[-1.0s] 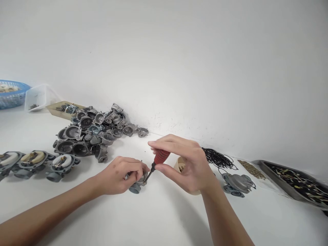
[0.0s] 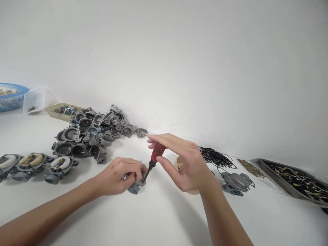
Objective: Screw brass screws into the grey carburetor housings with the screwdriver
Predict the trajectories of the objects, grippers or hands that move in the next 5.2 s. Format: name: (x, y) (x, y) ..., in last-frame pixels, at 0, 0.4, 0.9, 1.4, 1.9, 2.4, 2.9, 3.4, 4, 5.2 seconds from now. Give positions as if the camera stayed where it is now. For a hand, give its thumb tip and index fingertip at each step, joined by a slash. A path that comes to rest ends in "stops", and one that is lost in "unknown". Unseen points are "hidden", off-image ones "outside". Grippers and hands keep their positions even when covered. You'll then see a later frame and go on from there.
red-handled screwdriver: (154, 158) (155, 159) (154, 159) (157, 159) (210, 170) (205, 173) (201, 176) stops
grey carburetor with cover fitted: (136, 178) (136, 179) (136, 179) (136, 178) (137, 180) (138, 175) (137, 184) (139, 182) (240, 158) (263, 189)
left hand: (133, 173)/(136, 185) (133, 172)/(137, 185) (133, 174)/(137, 186) (132, 176)/(140, 186) (136, 182)/(141, 186) (127, 169)/(134, 169) (126, 173)/(137, 175) (127, 172)/(134, 176) (132, 172)/(138, 181) (132, 174)/(138, 183)
right hand: (157, 155)/(145, 140) (152, 156)/(145, 144) (156, 157)/(146, 145) (154, 160)/(157, 153) (212, 172)/(222, 180) (173, 183)/(169, 161) (137, 203)/(133, 178) (133, 204)/(134, 176) (219, 162)/(270, 154) (251, 183)/(267, 185)

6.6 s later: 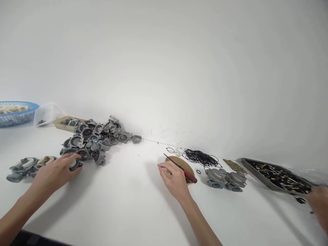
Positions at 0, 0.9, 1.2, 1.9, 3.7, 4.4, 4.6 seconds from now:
grey carburetor bowl cover: (136, 139) (136, 139) (136, 139) (137, 137) (132, 162) (139, 160) (136, 162)
right hand: (161, 167)/(157, 168) (154, 171)/(150, 168) (144, 150)/(145, 149) (136, 142)/(139, 137) (131, 153)/(134, 152) (136, 151)/(136, 152) (135, 154)/(134, 154)

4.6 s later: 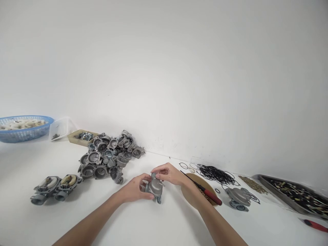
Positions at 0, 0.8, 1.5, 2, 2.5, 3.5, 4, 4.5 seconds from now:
red-handled screwdriver: (206, 192) (204, 193) (212, 187) (215, 186) (222, 187) (193, 192) stops
grey carburetor housing with white float: (154, 191) (152, 199) stops
grey carburetor bowl cover: (156, 184) (154, 193) (153, 195) stops
brass screw: hidden hidden hidden (189, 186) (189, 184) (161, 196) stops
left hand: (155, 200)/(154, 180) (152, 206)/(150, 182) stops
right hand: (155, 176)/(152, 175) (206, 196)/(209, 200) (213, 184)/(216, 186) (216, 182)/(219, 184) (221, 183)/(225, 186) (199, 188)/(198, 189) stops

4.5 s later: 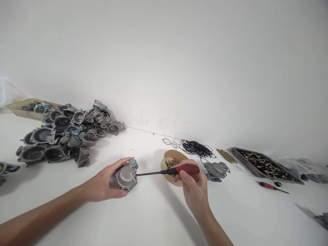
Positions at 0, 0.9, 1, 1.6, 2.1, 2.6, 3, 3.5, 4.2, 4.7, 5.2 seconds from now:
red-handled screwdriver: (173, 171) (178, 153) (174, 147) (152, 157) (147, 156) (143, 158) (140, 163) (140, 162) (144, 160) (143, 163) (141, 162)
left hand: (126, 193)/(131, 159) (129, 191)/(131, 169) (128, 192)/(132, 169) (126, 193)/(131, 169) (127, 192)/(131, 170) (126, 192)/(132, 168) (125, 191)/(131, 169) (126, 193)/(130, 170) stops
right hand: (180, 167)/(180, 167) (181, 155)/(180, 151) (176, 152)/(174, 142) (153, 158)/(148, 136) (149, 157)/(143, 133) (142, 164)/(139, 137) (142, 167)/(134, 146) (146, 164)/(136, 147) (143, 163)/(139, 141) (146, 164)/(138, 144) (140, 166)/(136, 145)

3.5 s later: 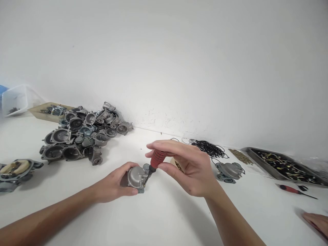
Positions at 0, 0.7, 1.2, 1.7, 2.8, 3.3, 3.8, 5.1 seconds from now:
red-handled screwdriver: (155, 163) (159, 161) (158, 164) (156, 162) (156, 163) (154, 162) (155, 162) (165, 157)
right hand: (160, 164)/(152, 148) (157, 164)/(154, 142) (160, 164)/(153, 145) (155, 166)/(152, 146) (156, 164)/(151, 148) (155, 164)/(149, 144) (155, 166)/(148, 145) (161, 164)/(167, 139)

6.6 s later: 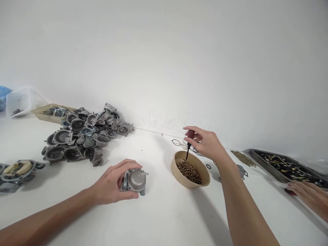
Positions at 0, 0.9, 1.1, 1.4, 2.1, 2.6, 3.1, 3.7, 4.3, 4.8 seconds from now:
red-handled screwdriver: (190, 141) (189, 142) (190, 141) (190, 141) (191, 143) (181, 160) (151, 188) (162, 201) (161, 190) (157, 192)
grey carburetor housing with white float: (135, 184) (134, 181) (134, 181) (135, 181) (132, 180) (133, 181) (131, 180) (131, 177) stops
grey carburetor bowl cover: (137, 179) (137, 177) (137, 177) (137, 177) (135, 175) (135, 175) (133, 175) (133, 171) (131, 173) (131, 173)
brass screw: hidden hidden hidden (183, 163) (178, 162) (127, 219) stops
left hand: (135, 195)/(140, 170) (134, 196)/(140, 167) (132, 194)/(140, 167) (131, 191)/(141, 168) (133, 188)/(139, 163) (135, 185)/(141, 166) (135, 184)/(139, 168) stops
right hand: (185, 137)/(182, 131) (185, 137)/(181, 131) (186, 137)/(182, 130) (186, 137)/(182, 129) (188, 140)/(183, 130) (178, 162)/(174, 149) (148, 192)/(144, 189) (170, 183)/(173, 187) (160, 173)/(165, 178) (157, 177)/(159, 176)

